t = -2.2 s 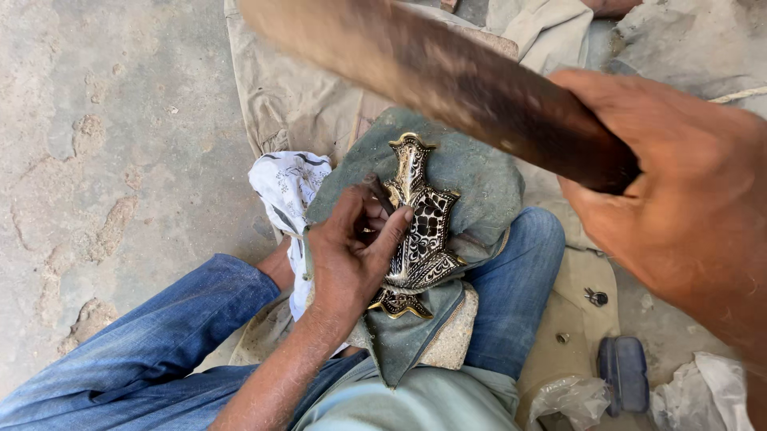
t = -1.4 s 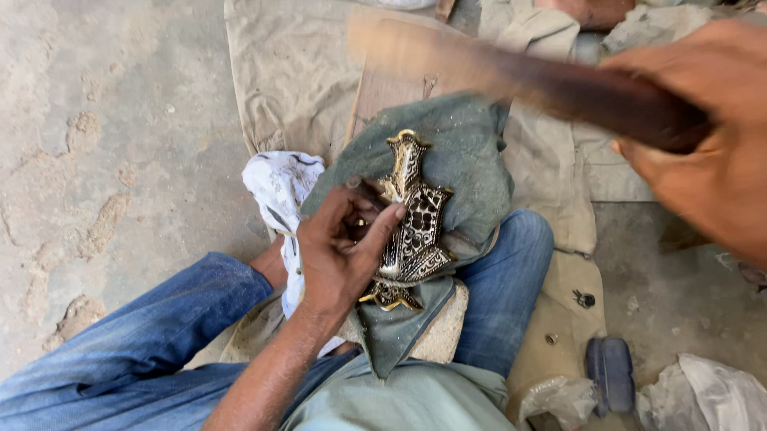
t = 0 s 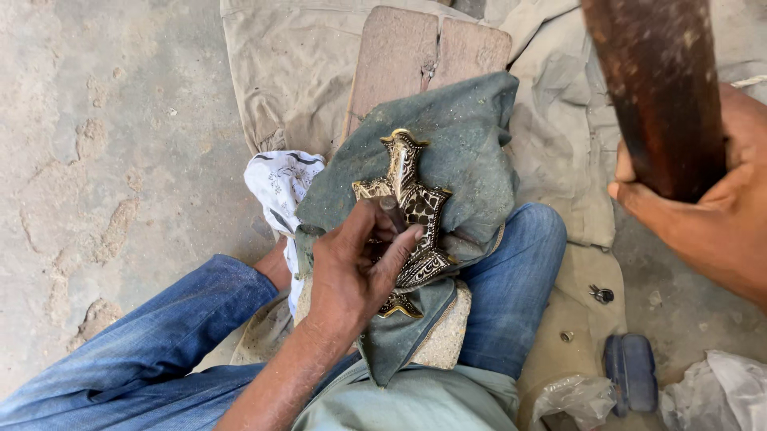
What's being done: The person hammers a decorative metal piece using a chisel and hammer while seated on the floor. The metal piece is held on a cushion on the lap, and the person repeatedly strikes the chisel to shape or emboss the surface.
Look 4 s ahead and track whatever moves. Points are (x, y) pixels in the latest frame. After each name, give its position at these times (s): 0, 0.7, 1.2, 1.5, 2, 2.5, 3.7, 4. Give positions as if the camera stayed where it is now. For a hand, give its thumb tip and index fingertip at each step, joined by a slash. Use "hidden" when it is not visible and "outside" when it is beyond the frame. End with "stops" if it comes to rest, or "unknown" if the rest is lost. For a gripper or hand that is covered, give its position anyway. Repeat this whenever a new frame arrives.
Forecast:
wooden mallet stick: (657, 84) (500, 146) (512, 197) (500, 171) (523, 141) (559, 142) (673, 193) (552, 232)
small metal chisel: (395, 218) (402, 210) (416, 224) (418, 214) (423, 214) (433, 210) (440, 219) (439, 227)
left hand: (417, 234)/(390, 225) (422, 230)/(399, 200) (437, 236)/(420, 206) (433, 237)/(419, 210) (433, 240)/(422, 204) (438, 242)/(428, 203) (440, 251)/(443, 204) (443, 253)/(448, 208)
right hand: (616, 183)/(633, 164) (622, 217)/(607, 156) (619, 240)/(600, 183) (599, 227)/(582, 163) (608, 230)/(597, 187) (592, 231)/(591, 188) (589, 245)/(610, 223) (596, 266)/(613, 243)

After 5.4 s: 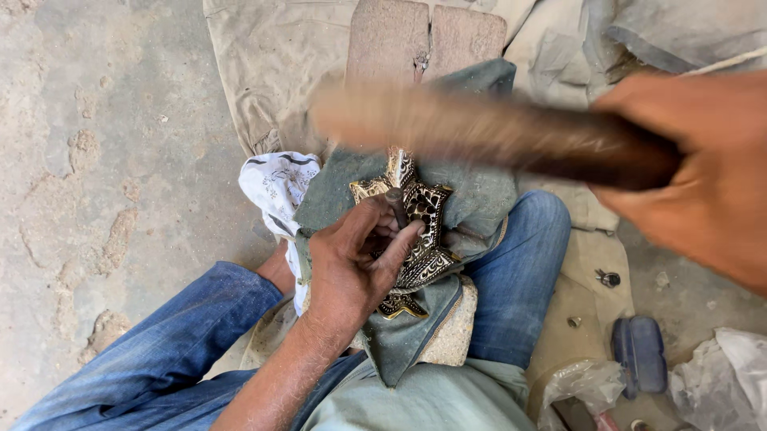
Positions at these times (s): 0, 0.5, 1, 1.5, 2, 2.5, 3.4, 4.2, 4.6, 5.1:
wooden mallet stick: (503, 134) (713, 111) (535, 188) (726, 208) (625, 227) (636, 102) (624, 244) (612, 298) (559, 317) (548, 302)
small metal chisel: (398, 211) (406, 217) (416, 219) (296, 277) (401, 213) (400, 209) (454, 243) (477, 273) (472, 271) (458, 277)
left hand: (415, 228)/(393, 218) (421, 244)/(404, 202) (423, 246)/(412, 215) (359, 213)/(322, 188) (418, 237)/(399, 219) (422, 227)/(400, 213) (443, 272)/(461, 237) (459, 283)/(494, 268) (453, 284)/(474, 258) (445, 285)/(466, 263)
right hand: (592, 179)/(594, 150) (634, 184)/(649, 161) (624, 232)/(603, 185) (626, 227)/(651, 182) (561, 285)/(577, 251) (633, 211)/(664, 154) (573, 303)/(594, 266) (550, 336)/(572, 333) (558, 350)/(578, 341) (543, 356)/(563, 343)

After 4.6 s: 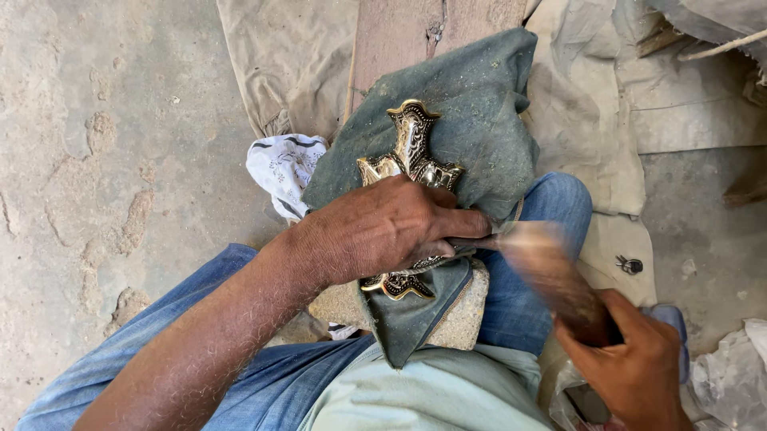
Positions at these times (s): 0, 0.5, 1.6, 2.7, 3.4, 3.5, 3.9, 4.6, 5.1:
wooden mallet stick: (563, 291) (552, 277) (629, 281) outside (470, 9) (470, 60) (481, 78) (457, 57) outside
small metal chisel: (477, 243) (462, 249) (417, 159) (401, 141) stops
left hand: (457, 256)/(479, 230) (449, 257)/(471, 235) (425, 192)/(415, 176) (419, 162)/(402, 155) (419, 164)/(401, 147) (420, 164)/(400, 144) (422, 165)/(402, 144) (417, 165)/(402, 138) (417, 164)/(404, 138)
right hand: (561, 323)/(582, 314) (545, 330)/(566, 317) (591, 291)/(599, 270) (607, 12)/outside (596, 57)/(559, 5) (616, 64)/(563, 29) (593, 66)/(552, 38) (591, 62)/(540, 25) (574, 37)/outside

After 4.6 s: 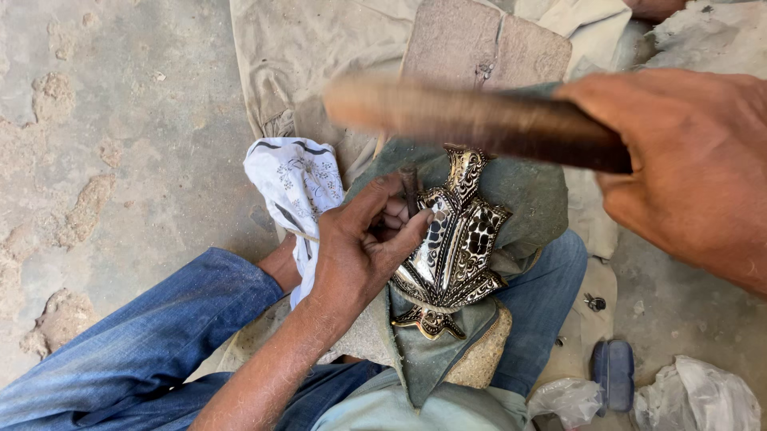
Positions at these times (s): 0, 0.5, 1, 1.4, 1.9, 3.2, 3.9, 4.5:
wooden mallet stick: (485, 122) (602, 52) (563, 57) (501, 53) (532, 52) (535, 93) (634, 73) (661, 96)
small metal chisel: (411, 195) (415, 196) (395, 191) (411, 188) (413, 186) (419, 187) (418, 180) (441, 183)
left hand: (425, 219)/(412, 187) (427, 218)/(416, 188) (415, 211)/(402, 192) (427, 215)/(412, 186) (428, 212)/(415, 183) (432, 213)/(418, 169) (436, 209)/(422, 167) (447, 222)/(445, 167)
right hand: (612, 169)/(575, 122) (608, 146)/(587, 82) (637, 127)/(623, 64) (631, 134)/(594, 68) (656, 146)/(611, 92) (667, 154)/(621, 102) (720, 178)/(678, 122) (726, 193)/(712, 153)

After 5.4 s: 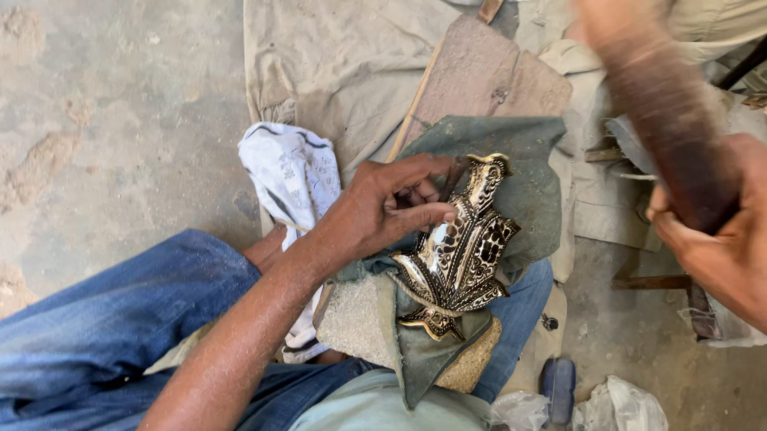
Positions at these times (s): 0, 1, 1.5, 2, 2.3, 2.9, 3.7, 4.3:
wooden mallet stick: (665, 114) (586, 178) (726, 116) (636, 107) (687, 86) (611, 63) (526, 128) (576, 57)
small metal chisel: (451, 183) (448, 183) (441, 176) (436, 173) (442, 185) (419, 179) (405, 185) (304, 176)
left hand: (450, 217)/(455, 167) (448, 212)/(452, 162) (445, 207)/(445, 161) (439, 209)/(439, 159) (446, 216)/(446, 168) (436, 207)/(424, 171) (424, 213)/(409, 192) (318, 181)/(297, 161)
right hand: (660, 212)/(654, 173) (660, 213)/(661, 185) (661, 176)/(679, 135) (674, 181)/(666, 170) (670, 188)/(659, 151) (654, 164)/(620, 129) (629, 122)/(590, 68) (584, 162)/(594, 121)

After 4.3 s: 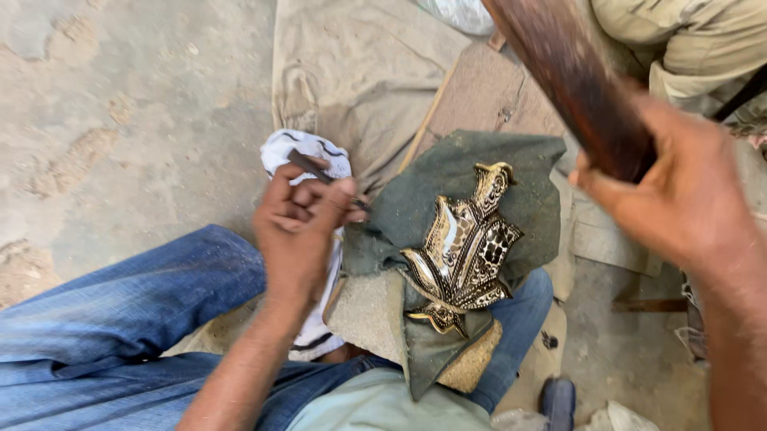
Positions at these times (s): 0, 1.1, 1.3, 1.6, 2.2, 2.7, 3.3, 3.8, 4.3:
wooden mallet stick: (575, 78) (656, 310) (585, 297) (568, 305) (494, 283) (479, 262) (522, 330) (520, 308) (636, 178)
small metal chisel: (326, 178) (487, 220) (488, 235) (491, 242) (450, 238) (427, 215) (399, 186) (436, 211) (436, 191)
left hand: (339, 183)/(320, 165) (474, 245)/(498, 218) (474, 256)/(509, 228) (474, 256)/(505, 237) (416, 243)/(448, 235) (377, 289)/(395, 267) (410, 217)/(409, 190) (433, 236)/(434, 206) (438, 223)/(444, 180)
right hand: (583, 172)/(592, 135) (562, 342)/(590, 313) (558, 343)/(585, 318) (572, 334)/(598, 326) (510, 332)/(529, 322) (605, 341)/(613, 299) (495, 335)/(502, 326) (494, 322)/(502, 306) (563, 238)/(585, 211)

